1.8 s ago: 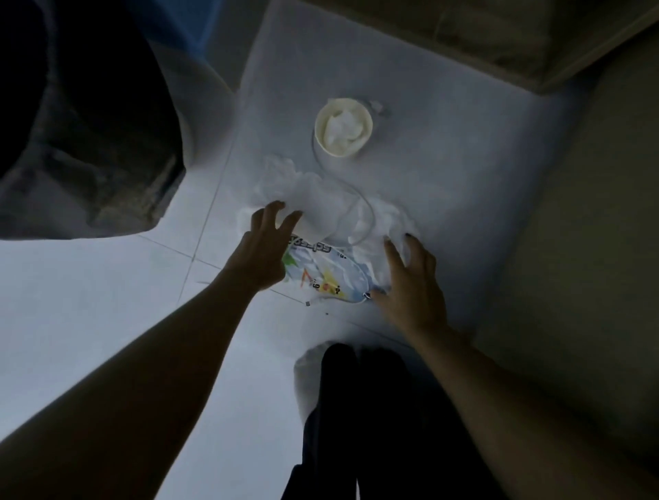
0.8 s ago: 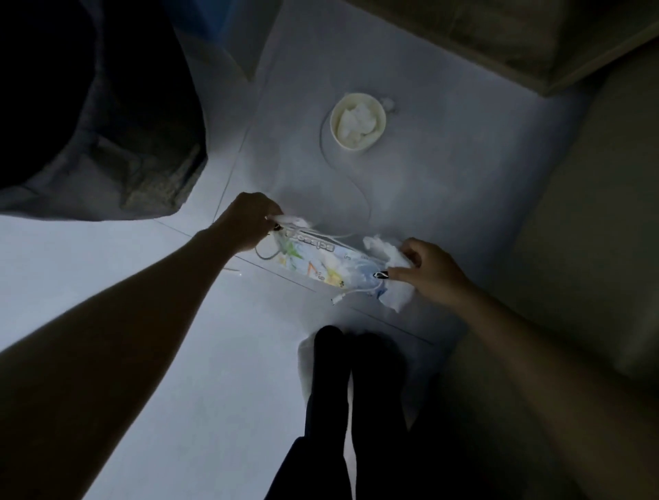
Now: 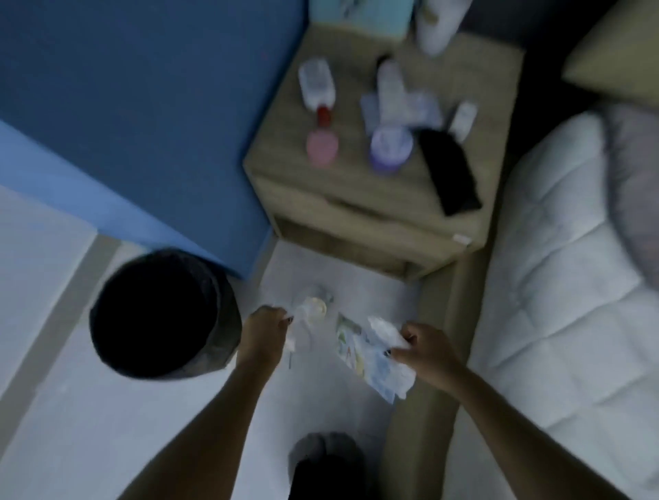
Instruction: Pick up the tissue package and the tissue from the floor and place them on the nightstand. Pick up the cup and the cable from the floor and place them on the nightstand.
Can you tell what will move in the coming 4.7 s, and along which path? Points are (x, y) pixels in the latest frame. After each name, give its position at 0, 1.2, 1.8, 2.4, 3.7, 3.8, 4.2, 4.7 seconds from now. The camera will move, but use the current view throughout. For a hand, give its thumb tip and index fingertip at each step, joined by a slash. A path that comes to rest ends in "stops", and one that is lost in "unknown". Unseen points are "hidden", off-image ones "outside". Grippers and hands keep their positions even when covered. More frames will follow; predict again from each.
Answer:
printed plastic tissue package: (366, 359) (413, 88) (415, 96) stops
crumpled white tissue: (300, 322) (369, 57) (361, 72) stops
crumpled white tissue: (393, 345) (448, 113) (441, 81) stops
paper cup stuffed with tissue: (315, 307) (315, 307) (315, 307) (315, 307) (341, 167) (393, 55) outside outside
white charging cable: (292, 335) (292, 335) (292, 335) (292, 335) (279, 208) (270, 129) outside outside
left hand: (287, 314)/(286, 324) (371, 74)/(361, 50) (295, 129)/(287, 89) (291, 321)/(278, 303) (270, 239)/(282, 226) (265, 148)/(273, 141) outside outside
right hand: (386, 353)/(408, 350) (452, 106)/(468, 82) (412, 148)/(435, 100) (314, 317)/(317, 277) (349, 195)/(354, 95) (399, 73)/outside outside outside

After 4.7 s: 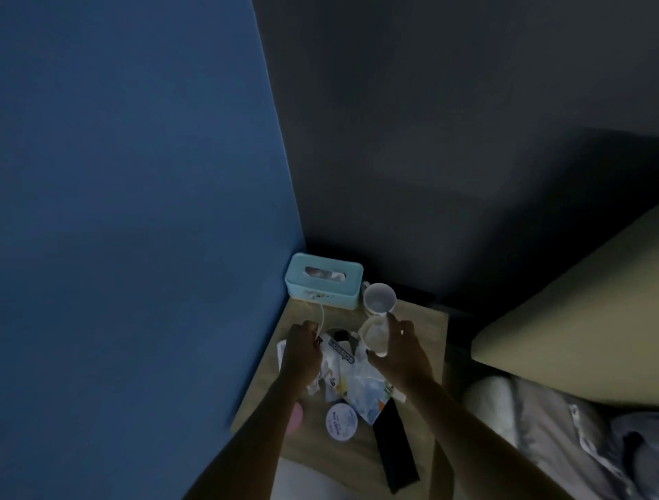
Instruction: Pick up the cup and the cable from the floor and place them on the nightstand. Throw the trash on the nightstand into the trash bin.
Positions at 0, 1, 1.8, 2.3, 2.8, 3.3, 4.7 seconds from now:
printed plastic tissue package: (355, 378) (355, 378) (355, 378) (355, 378) (355, 378) (349, 365) outside
paper cup stuffed with tissue: (376, 335) (369, 337) (369, 337) (369, 337) (369, 337) (365, 330) outside
white charging cable: (320, 322) (315, 377) stops
left hand: (309, 342)/(316, 332) (305, 391)/(310, 401) outside outside (395, 441)/(377, 416) (389, 391)/(352, 368) outside
right hand: (365, 352)/(388, 313) (363, 389)/(372, 354) (394, 466)/(394, 431) outside/(421, 462) (404, 396)/(405, 370) (368, 348)/(378, 329) outside

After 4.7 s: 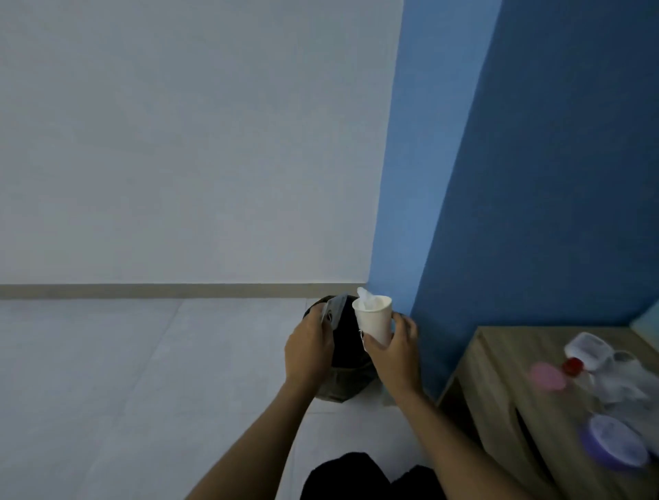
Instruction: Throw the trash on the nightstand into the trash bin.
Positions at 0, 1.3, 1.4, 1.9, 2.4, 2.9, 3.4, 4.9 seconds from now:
printed plastic tissue package: (334, 311) (329, 335) stops
crumpled white tissue: (620, 379) (620, 379) (620, 379) (620, 379) (620, 379) (641, 387) outside (324, 334)
crumpled white tissue: outside outside outside outside outside outside outside (359, 338)
paper cup stuffed with tissue: (374, 319) (349, 353) stops
left hand: (325, 318)/(326, 304) (342, 337)/(336, 324) (350, 339)/(345, 327) (521, 389)/(512, 372) (592, 392)/(594, 370) (635, 389)/(635, 378) (654, 310)/(652, 307) (340, 356)/(335, 352)
right hand: (362, 334)/(389, 315) (358, 347)/(369, 332) (368, 356)/(376, 341) (601, 426)/(608, 424) outside outside outside (357, 354)/(355, 349)

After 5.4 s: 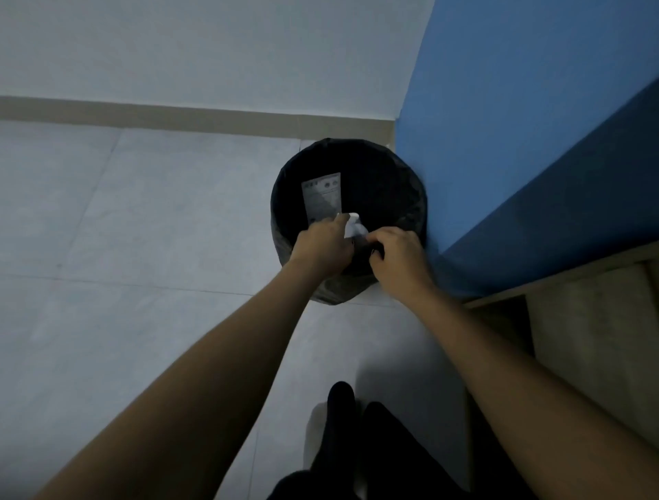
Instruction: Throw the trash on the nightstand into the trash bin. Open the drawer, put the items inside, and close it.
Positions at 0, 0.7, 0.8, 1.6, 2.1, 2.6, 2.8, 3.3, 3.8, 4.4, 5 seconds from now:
crumpled white tissue: (364, 225) (353, 234) stops
wooden nightstand drawer: (616, 467) (616, 467) (616, 467) (616, 467) (598, 471) (543, 482) (518, 471) (511, 474) (505, 468) stops
flat black pouch: outside outside outside outside outside outside outside outside outside outside (512, 381)
left hand: (354, 236)/(349, 214) outside outside outside/(644, 360) outside/(615, 343) (544, 404)/(529, 321) (497, 395)/(482, 317) (499, 407)/(483, 331) (500, 401)/(505, 338) (505, 398)/(513, 337) (513, 396)/(507, 330)
right hand: (377, 248)/(367, 234) outside outside outside outside outside outside outside outside unknown

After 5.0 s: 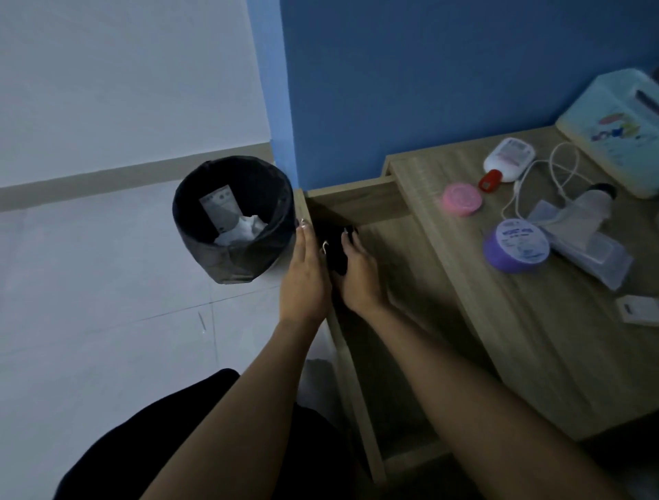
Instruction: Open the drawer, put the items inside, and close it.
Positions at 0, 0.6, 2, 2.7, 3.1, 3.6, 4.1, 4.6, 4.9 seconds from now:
flat black pouch: (336, 256) (324, 243) (338, 270) stops
purple jar with white label: (517, 245) (517, 245) (407, 222) (359, 241) stops
small round pink tin: (461, 199) (461, 199) (461, 199) (461, 199) (461, 199) (459, 195) (459, 201) (368, 255) (369, 275)
left hand: (321, 252)/(305, 218) (318, 253)/(302, 218) (324, 246)/(306, 215) (322, 239)/(305, 202) stops
right hand: (334, 266)/(346, 230) (321, 259)/(332, 238) (394, 241)/(430, 196) (346, 244)/(351, 227) (347, 259)/(354, 216) (449, 190)/(481, 173) (443, 203)/(476, 188) (349, 263)/(374, 243) (357, 284)/(380, 258)

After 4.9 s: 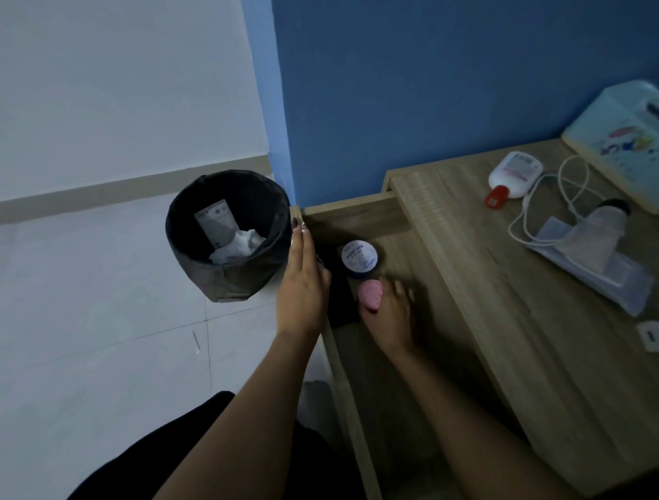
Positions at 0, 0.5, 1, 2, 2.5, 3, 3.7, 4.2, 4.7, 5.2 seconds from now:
wooden nightstand drawer: (376, 345) (376, 345) (376, 345) (376, 345) (376, 345) (376, 345) (376, 345) (376, 345) (376, 343) (408, 320)
pale lavender wet wipes pack: (593, 266) (593, 266) (593, 266) (594, 268) (461, 318) (366, 345) (354, 348) (372, 364) (372, 364) hidden
left hand: (320, 261)/(302, 225) (320, 262)/(302, 225) (336, 264)/(305, 230) (333, 266)/(306, 235) (330, 265)/(305, 234) (324, 266)/(302, 233) (325, 266)/(301, 234) (327, 268)/(295, 240) (326, 264)/(316, 246) (406, 244)/(400, 240)
right hand: (359, 305)/(382, 278) (358, 305)/(369, 278) (415, 291)/(420, 263) (586, 287)/(625, 279) (453, 361)/(493, 284) (351, 376)/(368, 335) (359, 359)/(361, 327) (492, 298)/(487, 273) (492, 298)/(484, 269) (488, 299)/(483, 268)

